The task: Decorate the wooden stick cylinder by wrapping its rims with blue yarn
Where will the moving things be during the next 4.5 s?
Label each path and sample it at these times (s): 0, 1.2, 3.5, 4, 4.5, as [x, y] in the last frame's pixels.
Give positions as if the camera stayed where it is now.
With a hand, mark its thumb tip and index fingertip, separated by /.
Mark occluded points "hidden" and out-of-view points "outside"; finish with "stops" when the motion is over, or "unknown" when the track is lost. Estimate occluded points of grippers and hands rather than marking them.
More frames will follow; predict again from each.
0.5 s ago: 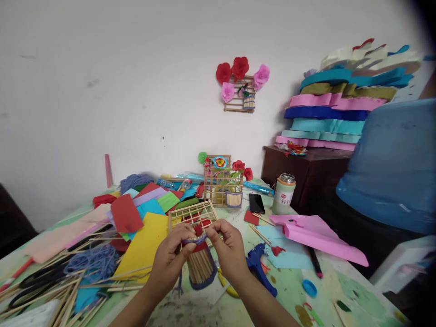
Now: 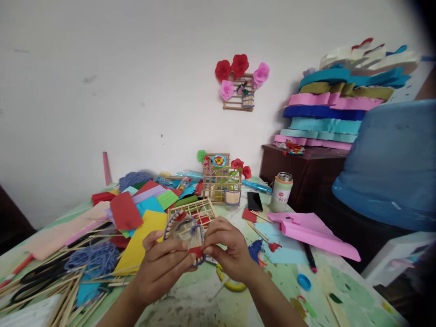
wooden stick cylinder with red band and blue yarn trim: [185, 238] [191, 239] [196, 235] stops
blue hot glue gun: [256, 252] [253, 256] hidden hidden [269, 259]
right hand: [205, 249]/[203, 254] [256, 270]/[257, 255] unknown

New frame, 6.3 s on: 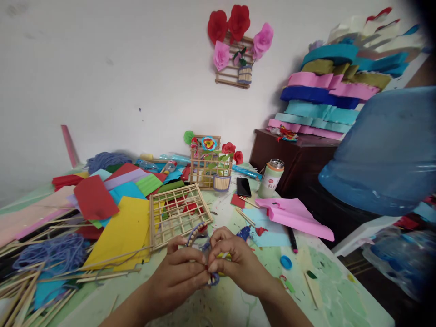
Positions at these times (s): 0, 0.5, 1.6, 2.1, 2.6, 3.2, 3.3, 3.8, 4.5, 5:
wooden stick cylinder with red band and blue yarn trim: [202, 250] [205, 255] [204, 272] [204, 274] [203, 271] [203, 267] [203, 270] [208, 273] [202, 251] [206, 246]
blue hot glue gun: [244, 234] [244, 234] [244, 234] [244, 234] [244, 234] [244, 234] [244, 234] [244, 234] [244, 234] [242, 243]
left hand: [205, 275]/[211, 279] [203, 296]/[220, 295] [202, 242]/[201, 242] [198, 241]/[201, 240] [198, 240]/[201, 241] [198, 238]/[201, 233] [199, 239]/[202, 234] [202, 247]/[210, 237] [191, 227]/[197, 225] [192, 228]/[197, 222]
right hand: [205, 263]/[208, 271] [208, 283]/[212, 283] [204, 245]/[200, 246] [205, 245]/[202, 246] [208, 242]/[202, 239] [209, 252]/[214, 242] [207, 255]/[214, 241] [215, 254]/[218, 238] [227, 238]/[225, 240] [246, 258]/[251, 245]

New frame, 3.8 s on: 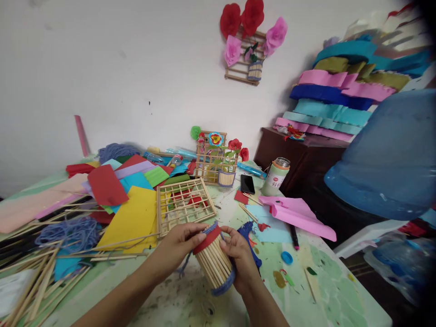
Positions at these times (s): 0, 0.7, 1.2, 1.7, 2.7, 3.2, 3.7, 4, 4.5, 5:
wooden stick cylinder with red band and blue yarn trim: [214, 259] [209, 239] [212, 235] [215, 238] [215, 240] [222, 247] [222, 248] [222, 252] [220, 251] [219, 252]
blue hot glue gun: [247, 236] [247, 236] [246, 236] [255, 233] hidden hidden [249, 248] [247, 249] [242, 250] [239, 250]
left hand: [209, 235]/[216, 227] [199, 217]/[204, 215] [200, 217]/[204, 213] [201, 218]/[206, 215] [202, 232]/[203, 227] [212, 230]/[216, 226] [215, 234]/[218, 232] [217, 235]/[218, 234] [215, 234]/[216, 234] [213, 233]/[215, 236]
right hand: [221, 242]/[223, 229] [232, 230]/[229, 232] [248, 251]/[253, 240] [257, 245]/[260, 234] unknown

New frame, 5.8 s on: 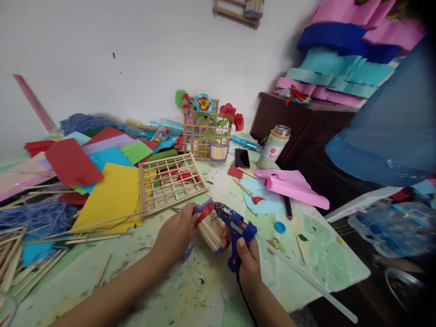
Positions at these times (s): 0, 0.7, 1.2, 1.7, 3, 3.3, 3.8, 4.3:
blue hot glue gun: [236, 227] [232, 230] [231, 230] [232, 230] [226, 228] [225, 228] [228, 228] [231, 228]
right hand: [240, 237]/[224, 244] [234, 245]/[222, 233] [233, 244]/[222, 231] [230, 244]/[222, 243] [221, 239]/[222, 247] [220, 238]/[221, 247] unknown

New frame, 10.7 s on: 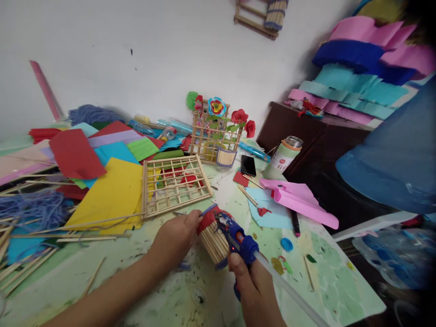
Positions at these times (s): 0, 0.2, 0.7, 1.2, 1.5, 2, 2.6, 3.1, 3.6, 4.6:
wooden stick cylinder with red band and blue yarn trim: [214, 239] [218, 237] [215, 234] [213, 230] [213, 230] [218, 235] [215, 230] stops
blue hot glue gun: [238, 239] [264, 221] [251, 219] stops
left hand: [201, 221]/[199, 219] [200, 221]/[198, 218] [201, 220]/[199, 217] [199, 222]/[200, 214] [203, 215]/[201, 213] [219, 220]/[218, 218] [205, 229]/[204, 226] [200, 228]/[200, 224] [198, 226]/[200, 223] [190, 229]/[205, 219]
right hand: [235, 252]/[232, 236] [254, 225]/[253, 226] [223, 236]/[234, 217] [209, 241]/[221, 214] stops

